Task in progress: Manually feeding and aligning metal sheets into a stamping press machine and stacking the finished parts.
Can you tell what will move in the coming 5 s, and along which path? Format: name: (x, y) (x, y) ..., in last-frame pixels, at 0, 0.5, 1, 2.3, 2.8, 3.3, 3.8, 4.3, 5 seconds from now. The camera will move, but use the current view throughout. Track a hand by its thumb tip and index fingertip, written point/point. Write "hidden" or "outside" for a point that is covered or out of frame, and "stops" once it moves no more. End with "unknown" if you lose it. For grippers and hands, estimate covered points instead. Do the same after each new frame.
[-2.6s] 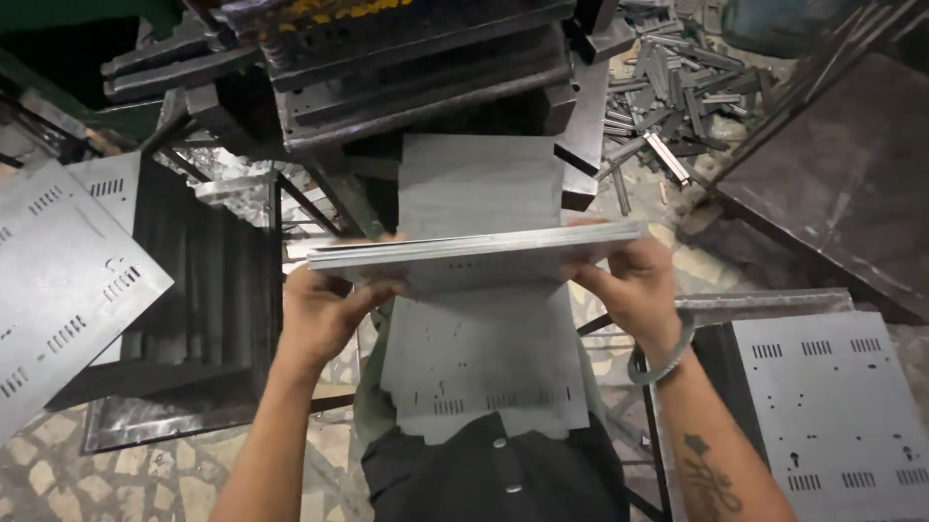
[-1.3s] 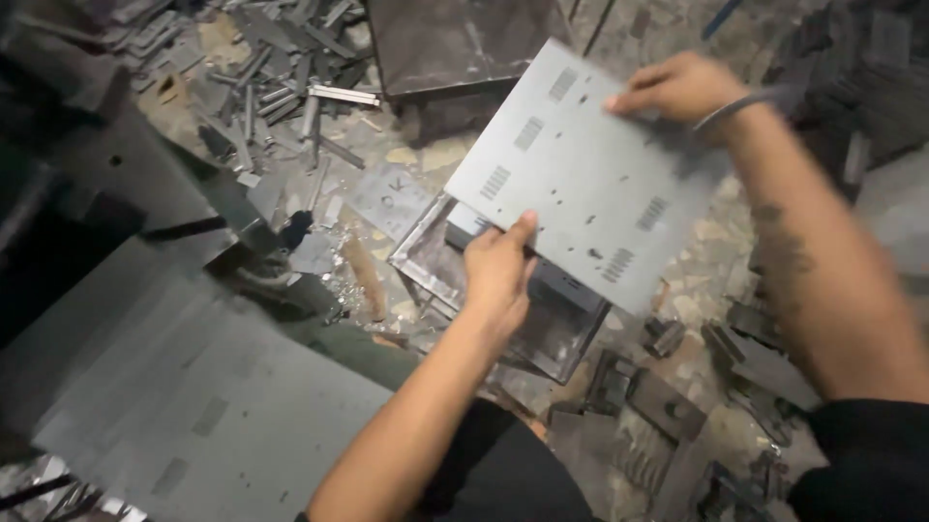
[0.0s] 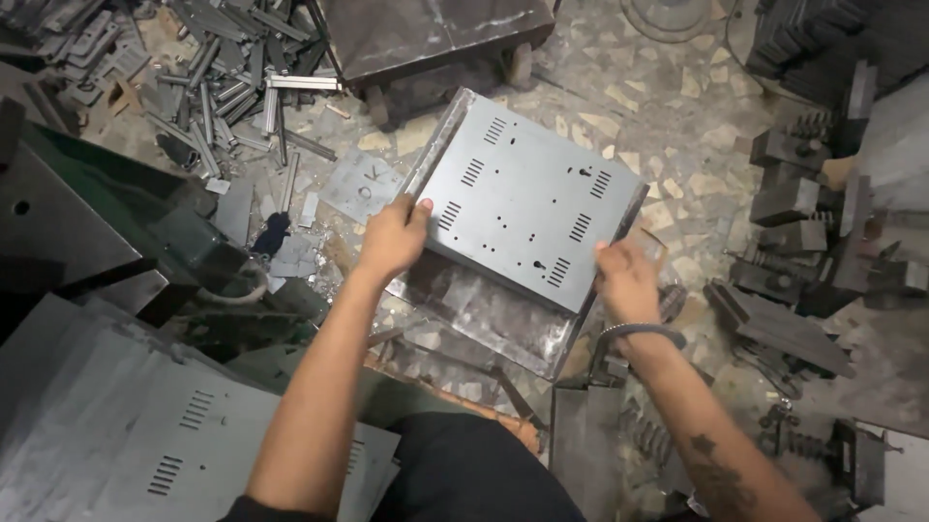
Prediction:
bundle of slotted grey metal sheets: (525, 200) (522, 199) (517, 203) (396, 315) stops
bundle of slotted grey metal sheets: (239, 457) (239, 457) (239, 457) (304, 502) (298, 520) (324, 500) (200, 521) outside (171, 442)
left hand: (425, 204)/(410, 204) (419, 222)/(414, 210) (543, 281)/(545, 287) outside outside outside outside outside outside
right hand: (595, 240)/(614, 239) (582, 243)/(585, 249) (605, 152)/(615, 157) (243, 370)/(248, 354) (257, 390)/(254, 363) (374, 427)/(381, 399) (244, 428)/(253, 407) outside/(16, 432) (273, 390)/(240, 352)

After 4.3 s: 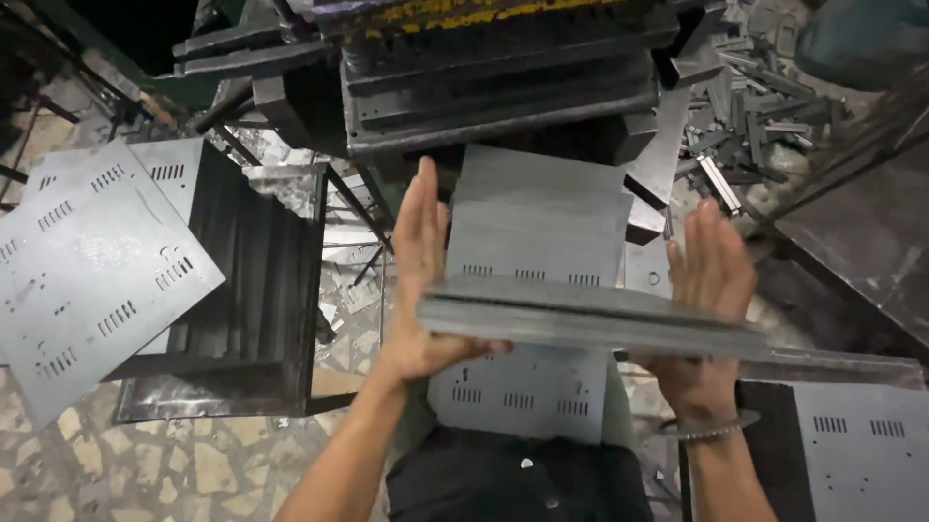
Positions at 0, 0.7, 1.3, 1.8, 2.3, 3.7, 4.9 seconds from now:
bundle of slotted grey metal sheets: (584, 319) (575, 273) (575, 352) (584, 318) (562, 293) (893, 517) outside
left hand: (506, 360)/(422, 181) (495, 316)/(477, 279) (495, 344)/(503, 313) (519, 334)/(457, 241) (511, 320)/(492, 291) (847, 510)/(791, 495) (831, 422)/(789, 405)
right hand: (619, 350)/(706, 229) (635, 326)/(657, 290) (668, 370)/(658, 330) (627, 339)/(704, 262) (620, 314)/(636, 299) outside outside

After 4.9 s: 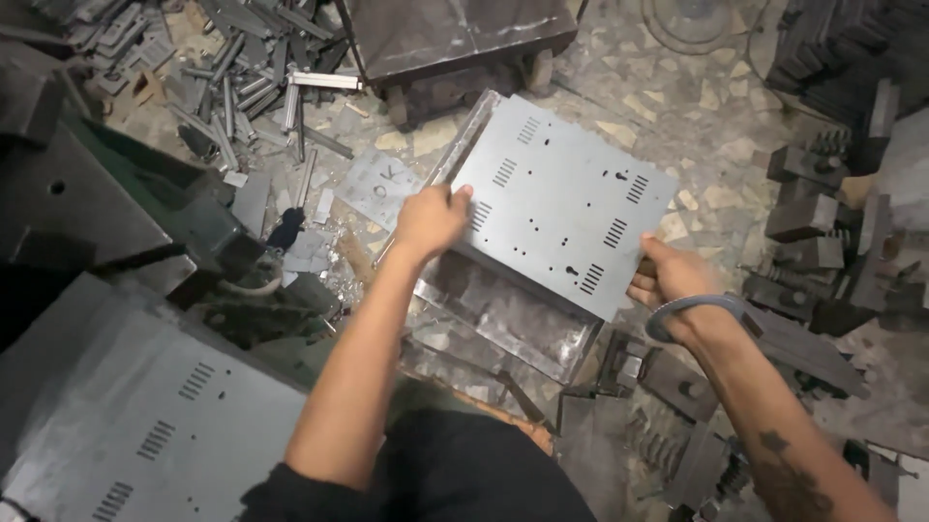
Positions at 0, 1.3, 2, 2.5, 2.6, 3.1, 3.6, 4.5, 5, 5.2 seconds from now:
bundle of slotted grey metal sheets: (559, 204) (540, 189) (356, 366) stops
bundle of slotted grey metal sheets: (181, 435) (181, 435) (181, 435) (243, 479) (244, 478) (203, 516) (257, 515) outside outside outside
left hand: (467, 193)/(454, 206) (596, 276)/(568, 283) outside (112, 505)/(107, 498) (120, 503)/(103, 500) outside outside outside outside outside
right hand: (641, 225)/(626, 245) (607, 127)/(621, 134) (247, 353)/(248, 330) (201, 388)/(226, 338) (201, 388)/(229, 332) (217, 398)/(213, 342) (356, 425)/(352, 391) (162, 495)/(90, 453) (231, 451)/(146, 412) (259, 470)/(221, 460)

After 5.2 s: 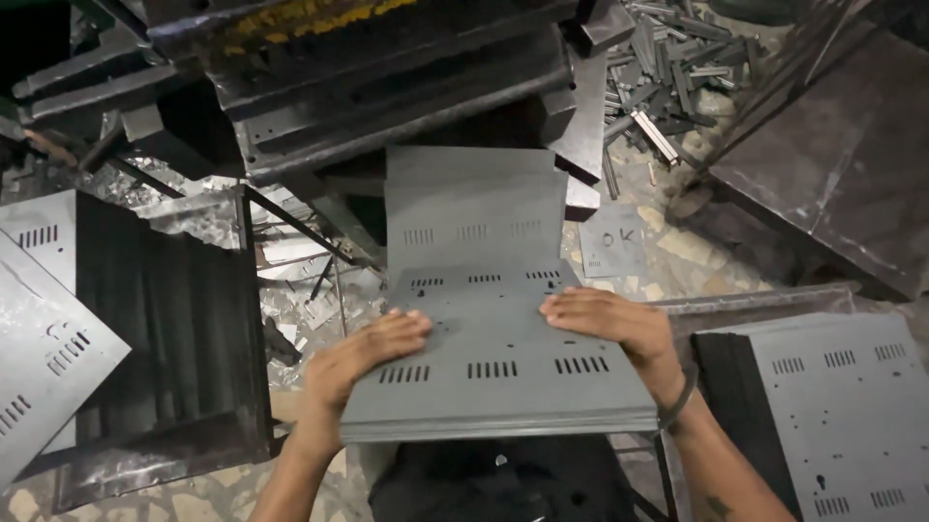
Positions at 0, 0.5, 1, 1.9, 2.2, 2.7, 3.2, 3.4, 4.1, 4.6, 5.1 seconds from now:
bundle of slotted grey metal sheets: (493, 348) (493, 323) (493, 333) (501, 309) (607, 348) outside (808, 406) (802, 399) (814, 404) (822, 407) (811, 405)
left hand: (413, 377)/(423, 343) (402, 365)/(338, 229) (426, 353)/(427, 328) (433, 295)/(417, 291) (534, 315)/(511, 319) (869, 381)/(826, 374) (787, 438)/(725, 423) (818, 433)/(790, 438) (743, 313)/(708, 318) (745, 317)/(720, 314) (805, 496)/(769, 481)
right hand: (564, 359)/(551, 326) (568, 317)/(602, 202) (577, 327)/(577, 293) (568, 287)/(593, 308) (675, 330)/(675, 336) outside (871, 377)/(874, 411) (864, 372)/(862, 396) (863, 516)/(843, 517) (857, 497)/(827, 491) (882, 430)/(874, 452)

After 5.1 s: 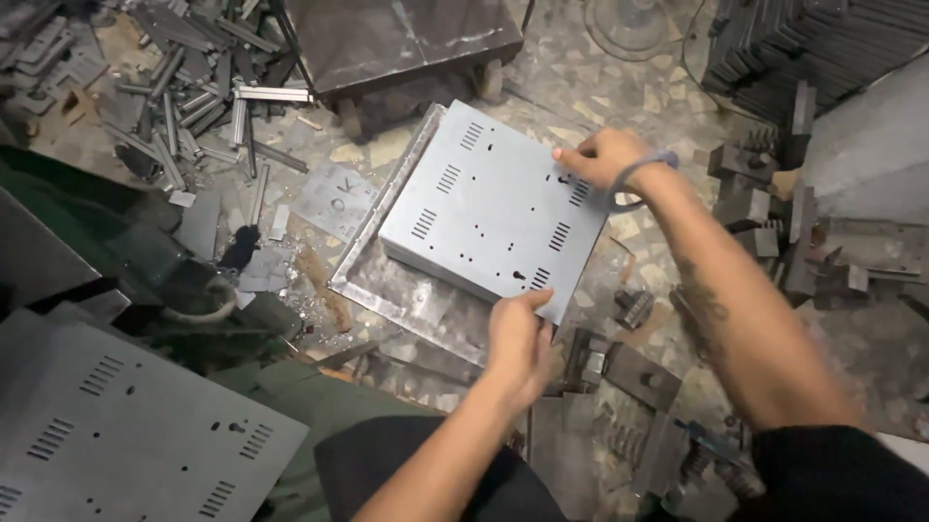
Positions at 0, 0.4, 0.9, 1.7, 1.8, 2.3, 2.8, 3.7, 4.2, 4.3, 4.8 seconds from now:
bundle of slotted grey metal sheets: (131, 442) (131, 442) (131, 442) (196, 444) (192, 446) outside (156, 503) outside (249, 404) (315, 386) (496, 175)
left hand: (545, 280)/(534, 285) (520, 283)/(510, 286) outside (77, 505)/(57, 506) (73, 499)/(56, 505) outside outside outside (191, 467)/(178, 505) (252, 426)/(249, 441) (442, 234)/(444, 244)
right hand: (560, 156)/(578, 168) (551, 148)/(573, 150) (332, 343)/(324, 331) (185, 316)/(211, 305) (182, 322)/(206, 309) (272, 418)/(267, 385) (219, 404)/(232, 371) (196, 432)/(170, 406) (283, 335)/(296, 317) (324, 323)/(337, 302) (505, 107)/(510, 84)

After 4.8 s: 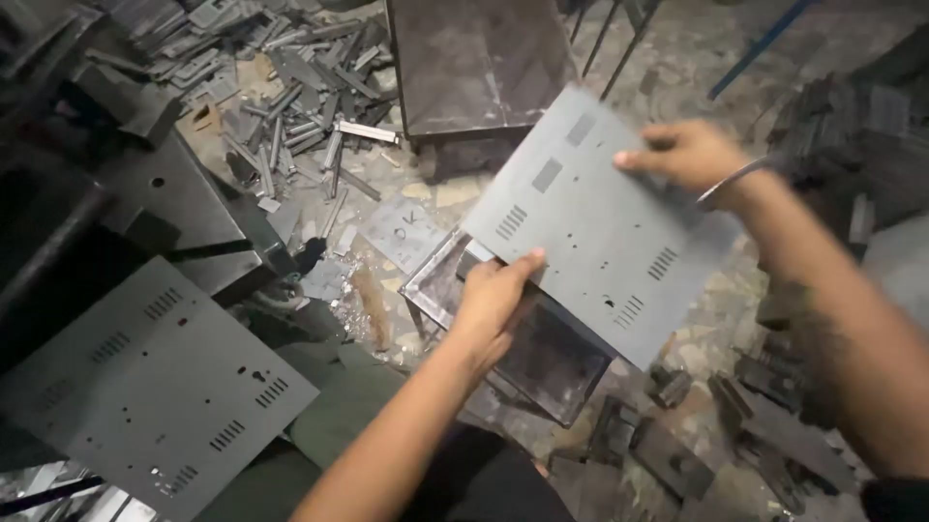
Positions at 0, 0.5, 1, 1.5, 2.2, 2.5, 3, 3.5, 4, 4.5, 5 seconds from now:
bundle of slotted grey metal sheets: (598, 220) (590, 248) (588, 243) (583, 244) (580, 244) (591, 252) (596, 253) (573, 262) (572, 260) (585, 253) (594, 258)
left hand: (536, 255)/(530, 266) (513, 212)/(487, 202) (517, 195)/(508, 211) (477, 223)/(479, 234) (554, 353)/(555, 344) (459, 215)/(458, 218) (513, 206)/(502, 220) (463, 219)/(484, 232) (475, 225)/(486, 231) (488, 212)/(472, 206) (505, 221)/(501, 227)
right hand: (621, 167)/(630, 150) (650, 207)/(673, 197) (670, 267)/(650, 284) (681, 236)/(705, 226) (684, 211)/(690, 217) (708, 298)/(697, 314) (677, 300)/(650, 314) (584, 156)/(594, 158) (576, 140)/(586, 146) (712, 268)/(724, 258) (646, 307)/(643, 323)

